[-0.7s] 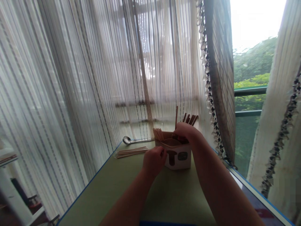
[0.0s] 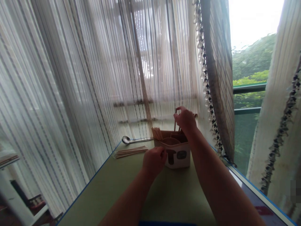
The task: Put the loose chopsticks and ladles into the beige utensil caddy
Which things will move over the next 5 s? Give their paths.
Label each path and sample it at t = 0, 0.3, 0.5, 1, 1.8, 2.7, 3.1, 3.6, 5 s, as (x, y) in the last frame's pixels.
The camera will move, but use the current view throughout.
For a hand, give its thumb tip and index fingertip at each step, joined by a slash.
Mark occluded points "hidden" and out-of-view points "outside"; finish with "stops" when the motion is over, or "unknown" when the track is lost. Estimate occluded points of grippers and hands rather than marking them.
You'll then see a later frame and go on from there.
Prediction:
left hand: (164, 151)/(163, 155) (163, 150)/(162, 155) (163, 150)/(162, 155) (162, 149)/(161, 154) (160, 149)/(159, 154) (152, 161)/(151, 159) (153, 158)/(150, 156) (132, 156)/(130, 154) (126, 154)/(129, 151)
right hand: (177, 113)/(177, 109) (179, 112)/(178, 108) (180, 113)/(177, 112) (179, 114)/(177, 114) (184, 103)/(183, 102) (176, 106)/(175, 107) (166, 108)/(166, 108) (143, 127)/(142, 124) unknown

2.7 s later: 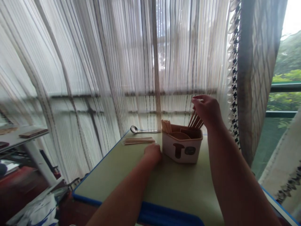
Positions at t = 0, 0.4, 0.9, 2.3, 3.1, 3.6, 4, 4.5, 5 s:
bunch of wrapped chopsticks: (139, 141) (139, 141) (141, 141) (140, 143) (144, 151) (152, 154) (153, 154) (155, 156) (156, 160)
wrapped pair of pale chopsticks: hidden hidden hidden hidden hidden hidden hidden (161, 149) (176, 140)
left hand: (159, 153)/(158, 151) (160, 150)/(157, 148) (140, 145)/(138, 143) (134, 143)/(137, 141) (138, 146)/(141, 148) (146, 149)/(149, 149) (147, 147)/(152, 146) (150, 147)/(153, 145) (160, 148)/(163, 148)
right hand: (194, 100)/(192, 100) (183, 101)/(183, 101) (158, 118)/(157, 115) unknown

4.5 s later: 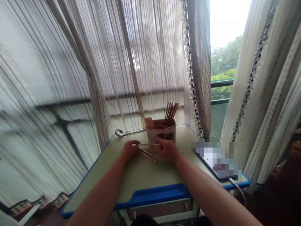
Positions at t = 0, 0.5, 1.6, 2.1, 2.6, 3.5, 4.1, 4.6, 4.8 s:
wrapped pair of pale chopsticks: (148, 144) (159, 133) (181, 124) (166, 128) (159, 127) (155, 124) (155, 124) hidden hidden
wrapped pair of pale chopsticks: hidden hidden hidden hidden hidden (148, 145) (155, 138) (159, 134) (160, 132)
left hand: (137, 145)/(140, 143) (147, 143)/(149, 143) (147, 146)/(149, 146) (147, 146)/(149, 145) (146, 150)/(149, 147) (148, 146)/(150, 145) (148, 145)/(148, 141) (149, 144)/(150, 145) (150, 144)/(151, 143)
right hand: (156, 148)/(157, 145) (161, 133)/(161, 134) (183, 124)/(182, 126) (168, 129)/(166, 128) (166, 129)/(165, 128) (156, 148)/(156, 146) (160, 139)/(158, 141) (159, 135)/(158, 136) (160, 133)/(160, 134)

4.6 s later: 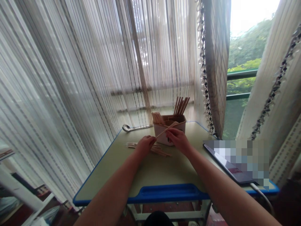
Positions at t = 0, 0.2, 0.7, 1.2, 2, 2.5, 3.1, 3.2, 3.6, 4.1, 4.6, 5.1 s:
wrapped pair of pale chopsticks: (166, 130) (167, 128) (205, 116) (195, 117) (178, 120) stops
wrapped pair of pale chopsticks: hidden hidden hidden hidden hidden hidden hidden hidden (155, 141) (166, 131) stops
left hand: (155, 140)/(156, 141) (157, 140)/(157, 139) (155, 141)/(153, 133) (155, 144)/(155, 138) (154, 145)/(154, 141) (153, 146)/(155, 145) (153, 146)/(156, 142) (154, 146)/(156, 144) (158, 141)/(159, 140) (154, 139)/(155, 140) stops
right hand: (167, 131)/(165, 132) (168, 129)/(167, 130) (202, 117)/(203, 119) (194, 118)/(194, 119) (181, 123)/(180, 121) (179, 126)/(179, 126) (177, 126)/(177, 127) (177, 127)/(176, 127) (162, 141)/(163, 140) (172, 129)/(171, 129) (174, 127)/(173, 125) (173, 127)/(174, 125)

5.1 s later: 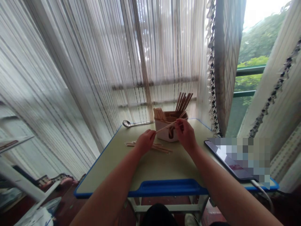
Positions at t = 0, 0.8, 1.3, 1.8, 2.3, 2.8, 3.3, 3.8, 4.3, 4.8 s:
wrapped pair of pale chopsticks: (168, 126) (197, 114) (178, 117) (188, 117) (171, 117) (172, 116) (172, 116) (172, 116) hidden hidden
wrapped pair of pale chopsticks: hidden hidden hidden hidden hidden hidden (146, 144) (156, 135) (159, 133) (169, 129)
left hand: (155, 134)/(157, 135) (157, 138)/(158, 133) (157, 139)/(158, 131) (157, 140)/(158, 133) (156, 144)/(157, 140) (154, 145)/(157, 143) (153, 147)/(155, 146) (156, 137)/(158, 138) (156, 136)/(157, 137) (158, 137)/(157, 140)
right hand: (176, 123)/(176, 121) (206, 114)/(205, 117) (181, 119)/(179, 119) (197, 117)/(195, 118) (178, 120)/(176, 120) (176, 123)/(175, 123) (172, 126)/(171, 126) (165, 134)/(163, 133) (165, 133)/(163, 135) (179, 124)/(177, 124)

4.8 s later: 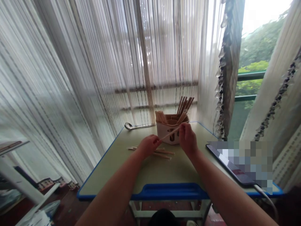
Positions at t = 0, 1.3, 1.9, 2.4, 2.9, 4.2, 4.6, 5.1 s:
wrapped pair of pale chopsticks: (171, 132) (170, 131) (185, 127) (191, 123) (190, 122) (182, 118) stops
wrapped pair of pale chopsticks: hidden hidden hidden hidden hidden (157, 151) (156, 148) (158, 144)
left hand: (160, 140)/(159, 143) (158, 137)/(157, 140) (158, 138)/(156, 134) (156, 140)/(155, 134) (157, 141)/(155, 135) (162, 151)/(160, 149) (161, 148)/(160, 147) (162, 143)/(160, 143)
right hand: (181, 127)/(179, 127) (177, 130)/(180, 127) (186, 123)/(187, 126) (191, 123)/(192, 124) (188, 123)/(189, 120) (183, 126)/(181, 123) (180, 128)/(178, 127) (170, 136)/(169, 134)

